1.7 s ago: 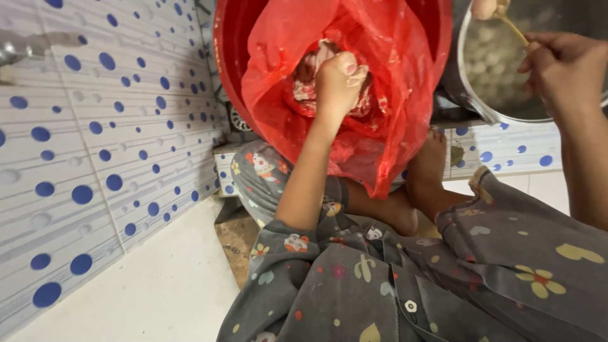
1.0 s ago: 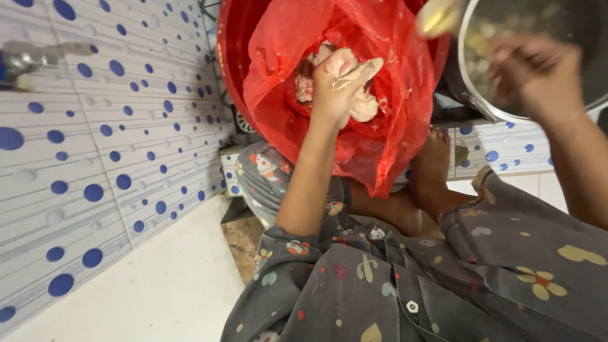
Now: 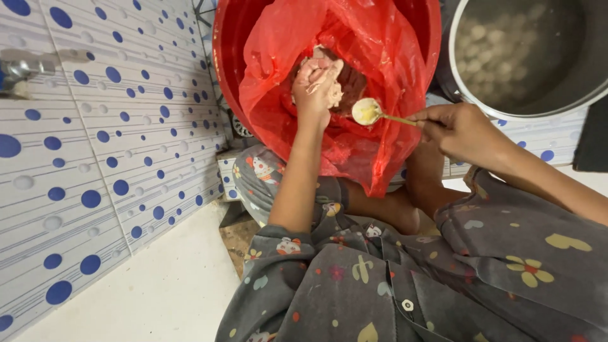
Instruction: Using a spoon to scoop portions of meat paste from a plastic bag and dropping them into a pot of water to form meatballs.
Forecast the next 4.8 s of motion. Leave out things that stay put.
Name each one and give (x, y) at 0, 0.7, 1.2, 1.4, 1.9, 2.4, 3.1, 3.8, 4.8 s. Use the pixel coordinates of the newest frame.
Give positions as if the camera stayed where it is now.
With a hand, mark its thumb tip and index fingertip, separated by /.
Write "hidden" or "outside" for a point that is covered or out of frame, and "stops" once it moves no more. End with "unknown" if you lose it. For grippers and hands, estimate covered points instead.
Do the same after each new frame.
gold metal spoon: (385, 116) (385, 115) (388, 109) (388, 107) (388, 106) (390, 105) (393, 102) (402, 62) (373, 64)
lump of pale meat paste: (325, 84) (330, 84) (334, 85) (335, 84) (341, 86) (341, 85) (346, 93) (352, 97) (359, 98)
left hand: (337, 66)/(325, 66) (347, 66)/(341, 67) (356, 78)/(346, 70) (337, 70)/(335, 78) (362, 81)/(350, 76) (346, 69)/(354, 72) (373, 90)/(353, 71) (370, 86)/(359, 79) (378, 84)/(373, 72)
right hand: (424, 124)/(408, 121) (423, 123)/(406, 119) (428, 121)/(414, 120) (428, 119)/(416, 120) (427, 119)/(415, 121) (429, 118)/(416, 116) (428, 116)/(416, 111) (446, 84)/(432, 76) (437, 101)/(412, 83)

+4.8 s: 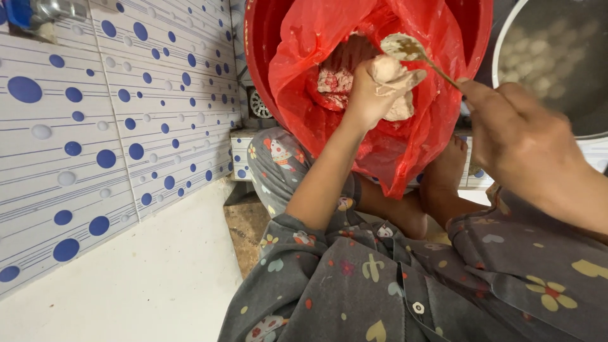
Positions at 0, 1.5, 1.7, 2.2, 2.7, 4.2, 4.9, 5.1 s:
gold metal spoon: (426, 59) (584, 26) (460, 71) (434, 101) (481, 60) (496, 56) stops
lump of pale meat paste: (395, 93) (385, 87) (390, 91) (393, 71) (343, 69) (375, 85) (384, 84) (385, 91)
left hand: (418, 81)/(415, 69) (405, 63)/(374, 76) (402, 50)/(378, 40) (425, 81)/(414, 65) (361, 60)/(348, 58) (396, 83)/(391, 75) (412, 84)/(405, 74) (410, 90)/(397, 78)
right hand: (487, 108)/(465, 84) (594, 48)/(586, 44) (503, 96)/(494, 82) (466, 117)/(450, 110) (528, 85)/(512, 76) (540, 84)/(525, 72) stops

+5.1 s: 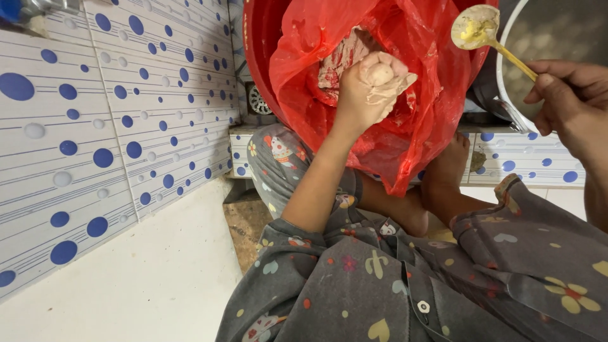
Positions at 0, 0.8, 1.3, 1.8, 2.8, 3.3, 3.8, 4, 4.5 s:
gold metal spoon: (496, 45) (450, 56) (428, 65) (448, 72) (511, 25) (439, 107) (463, 85) (475, 74) (507, 44)
lump of pale meat paste: (384, 85) (394, 87) (398, 93) (390, 77) (390, 83) (405, 71) (369, 84) (373, 86) (389, 84)
pale meatball: (380, 73) (389, 74) (390, 71) (424, 60) hidden hidden hidden hidden hidden
left hand: (410, 84)/(396, 72) (410, 76)/(405, 70) (427, 80)/(421, 70) (394, 74)/(392, 78) (412, 50)/(380, 65) (428, 86)/(428, 73) (389, 66)/(378, 67) (393, 75)/(380, 78) (406, 72)/(404, 78)
right hand: (543, 73)/(529, 65) (512, 103)/(491, 78) (490, 111)/(466, 91) (495, 94)/(484, 93) (549, 70)/(547, 67) (469, 118)/(451, 109) (432, 152)/(436, 136) (433, 153)/(436, 139) (529, 91)/(518, 72)

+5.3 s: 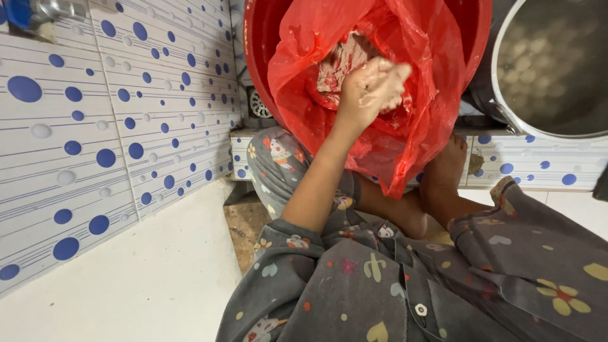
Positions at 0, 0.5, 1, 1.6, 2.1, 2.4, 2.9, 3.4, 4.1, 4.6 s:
gold metal spoon: hidden hidden hidden (541, 21) (538, 23) (536, 27) (444, 59) (426, 72) (520, 45) (541, 65)
lump of pale meat paste: (382, 85) (386, 92) (387, 87) (388, 86) (390, 93) (391, 88) (398, 90) (396, 95) (380, 83) (382, 84)
pale meatball: hidden (380, 81) (380, 79) (380, 77) (381, 83) (386, 81) (394, 79) (389, 74) (499, 26) hidden
left hand: (396, 76)/(399, 75) (400, 84)/(391, 88) (409, 93)/(396, 77) (406, 80)/(401, 91) (405, 84)/(397, 85) (409, 77)/(405, 89) (424, 93)/(414, 81) (417, 82)/(412, 83) (381, 85)/(376, 91) (385, 84)/(374, 91)
right hand: (447, 153)/(453, 134) (590, 86)/(549, 113) (526, 78)/(535, 23) (568, 61)/(554, 26) (562, 57)/(552, 29) (561, 63)/(546, 35) (503, 101)/(482, 81) (474, 110)/(457, 92) (548, 74)/(544, 74) (563, 81)/(556, 73)

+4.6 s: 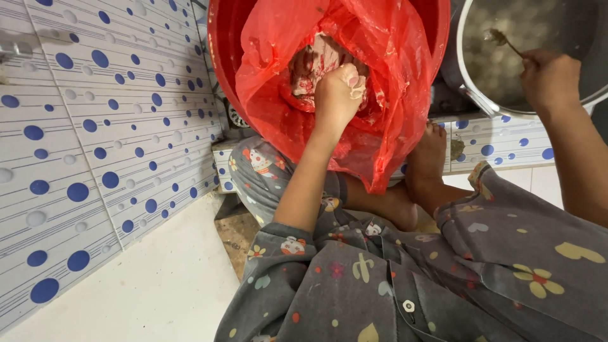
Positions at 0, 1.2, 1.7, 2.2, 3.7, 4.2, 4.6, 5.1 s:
gold metal spoon: (509, 45) (380, 92) (377, 84) (372, 95) (433, 41) stops
lump of pale meat paste: (352, 83) (352, 85) (344, 81) (356, 84) (359, 95) (357, 88) (360, 97) (364, 90)
left hand: (356, 82)/(345, 90) (342, 51)/(335, 56) (309, 56)/(334, 67) (335, 60)/(353, 67) (380, 90)/(365, 95) (374, 85)/(372, 81) (384, 92)/(367, 95) (383, 98)/(376, 76)
right hand: (531, 59)/(524, 52) (416, 111)/(402, 103) (451, 110)/(406, 92) (426, 118)/(399, 96) (469, 80)/(458, 68) stops

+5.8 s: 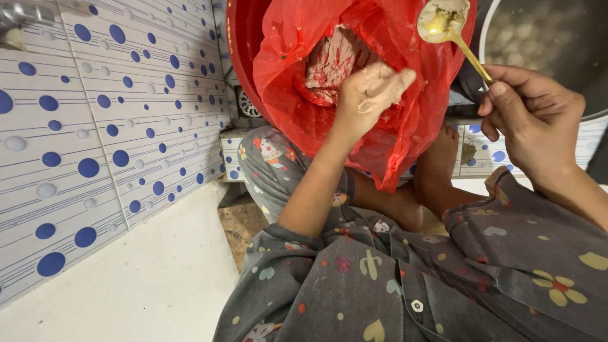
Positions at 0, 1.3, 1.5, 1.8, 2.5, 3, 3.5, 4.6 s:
gold metal spoon: (460, 41) (423, 58) (435, 54) (435, 53) (414, 65) (428, 73) (552, 35) (409, 75)
lump of pale meat paste: (384, 87) (389, 93) (391, 95) (389, 87) (382, 86) (375, 82) (373, 84) (364, 83)
pale meatball: hidden (380, 81) (380, 78) (381, 74) (374, 72) (402, 59) (534, 21) hidden
left hand: (401, 85)/(398, 85) (414, 94)/(395, 92) (400, 84)/(396, 77) (399, 78)/(401, 80) (409, 78)/(405, 70) (376, 80)/(375, 85) (376, 80)/(360, 89) (354, 38)/(376, 56)
right hand: (492, 83)/(482, 68) (489, 98)/(469, 83) (500, 94)/(480, 78) (495, 94)/(480, 77) (483, 113)/(452, 88) (476, 94)/(466, 94) (570, 61)/(562, 50) (451, 112)/(439, 93)

